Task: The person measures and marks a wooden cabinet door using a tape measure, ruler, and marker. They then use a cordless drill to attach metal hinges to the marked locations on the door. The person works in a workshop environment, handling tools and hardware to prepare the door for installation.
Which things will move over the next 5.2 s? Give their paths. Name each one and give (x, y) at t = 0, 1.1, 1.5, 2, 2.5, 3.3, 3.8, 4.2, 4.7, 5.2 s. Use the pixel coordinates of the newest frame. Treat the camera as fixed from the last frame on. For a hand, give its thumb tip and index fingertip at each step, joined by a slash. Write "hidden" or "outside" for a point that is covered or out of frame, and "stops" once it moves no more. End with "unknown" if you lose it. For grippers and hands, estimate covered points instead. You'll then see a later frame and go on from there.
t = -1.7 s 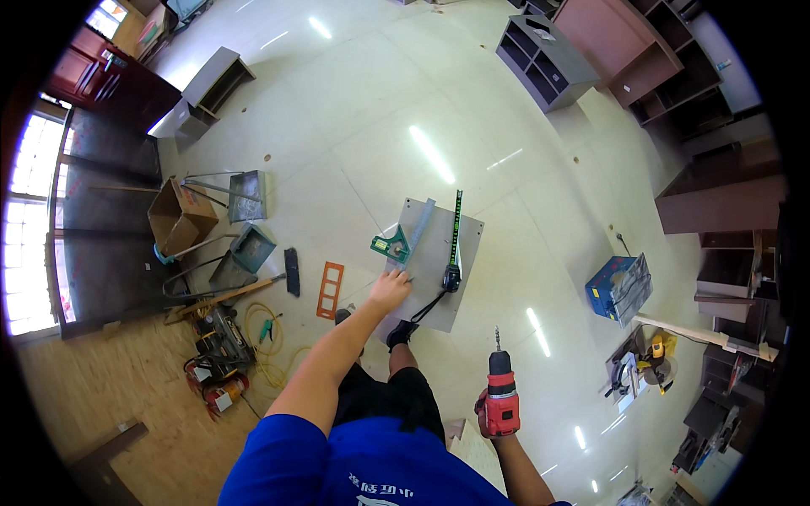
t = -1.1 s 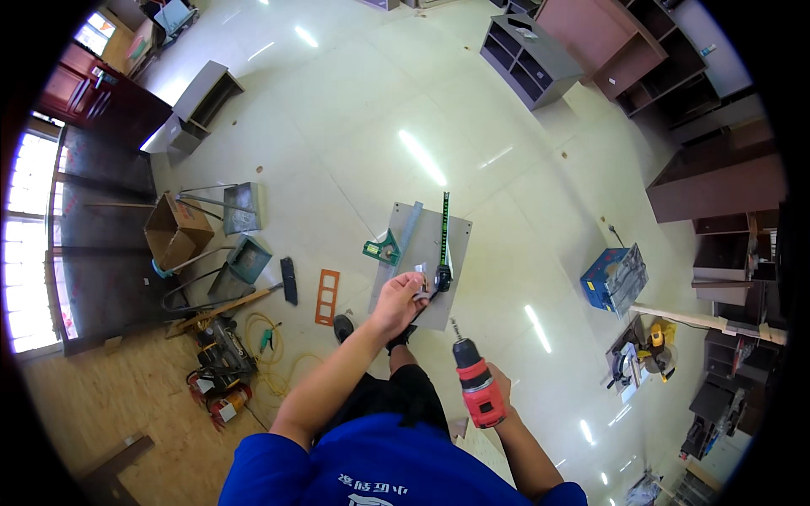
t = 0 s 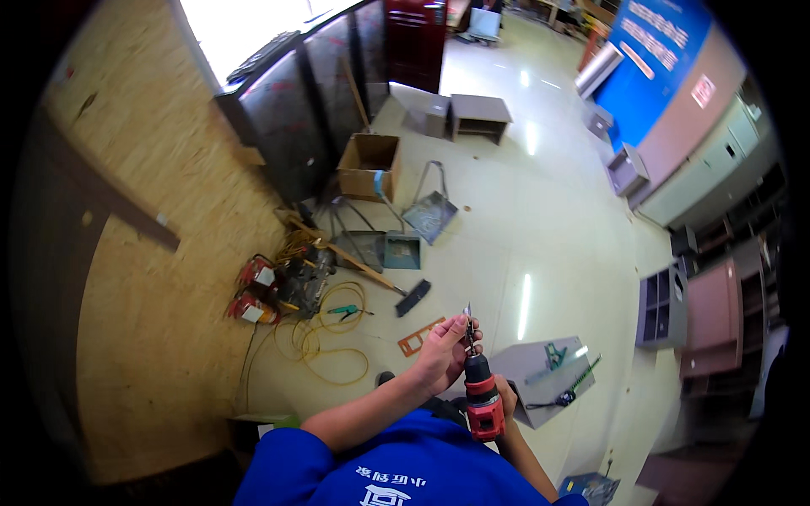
red and black cordless drill: (482, 402) (336, 303) (283, 303) (228, 298) (205, 270) (191, 231) (182, 233) (137, 213) (78, 190) (70, 191)
silver metal hinge bracket: (468, 321) (219, 273) (124, 274) (70, 274) (45, 232) (39, 196) (41, 193) stops
left hand: (460, 317)/(472, 325) (214, 283)/(221, 273) (171, 292)/(172, 290) (74, 280)/(67, 272) (50, 237)/(43, 229) (43, 201)/(38, 193) (45, 198)/(40, 190) stops
right hand: (489, 385)/(481, 387) (307, 309)/(310, 309) (260, 298)/(259, 308) (205, 302)/(213, 306) (184, 274)/(190, 281) (174, 238)/(176, 251) (169, 239)/(171, 248) (126, 219)/(127, 220) (79, 207)/(75, 206) (73, 213)/(66, 200)

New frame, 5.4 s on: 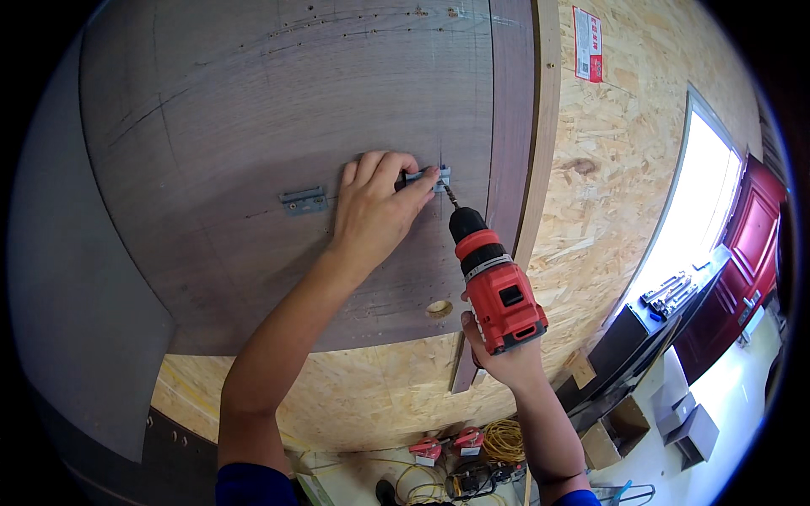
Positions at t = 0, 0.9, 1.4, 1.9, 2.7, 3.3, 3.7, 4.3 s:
red and black cordless drill: (495, 287) (498, 289) (497, 289) (496, 288) (557, 309) (554, 288) (553, 287) (566, 293)
right hand: (463, 324)/(479, 283) (475, 315)/(475, 297) (472, 325)/(483, 279) (472, 321)/(476, 296) (524, 327)/(535, 304) (515, 327)/(536, 286) (516, 321)/(539, 281) (559, 330)/(566, 290)

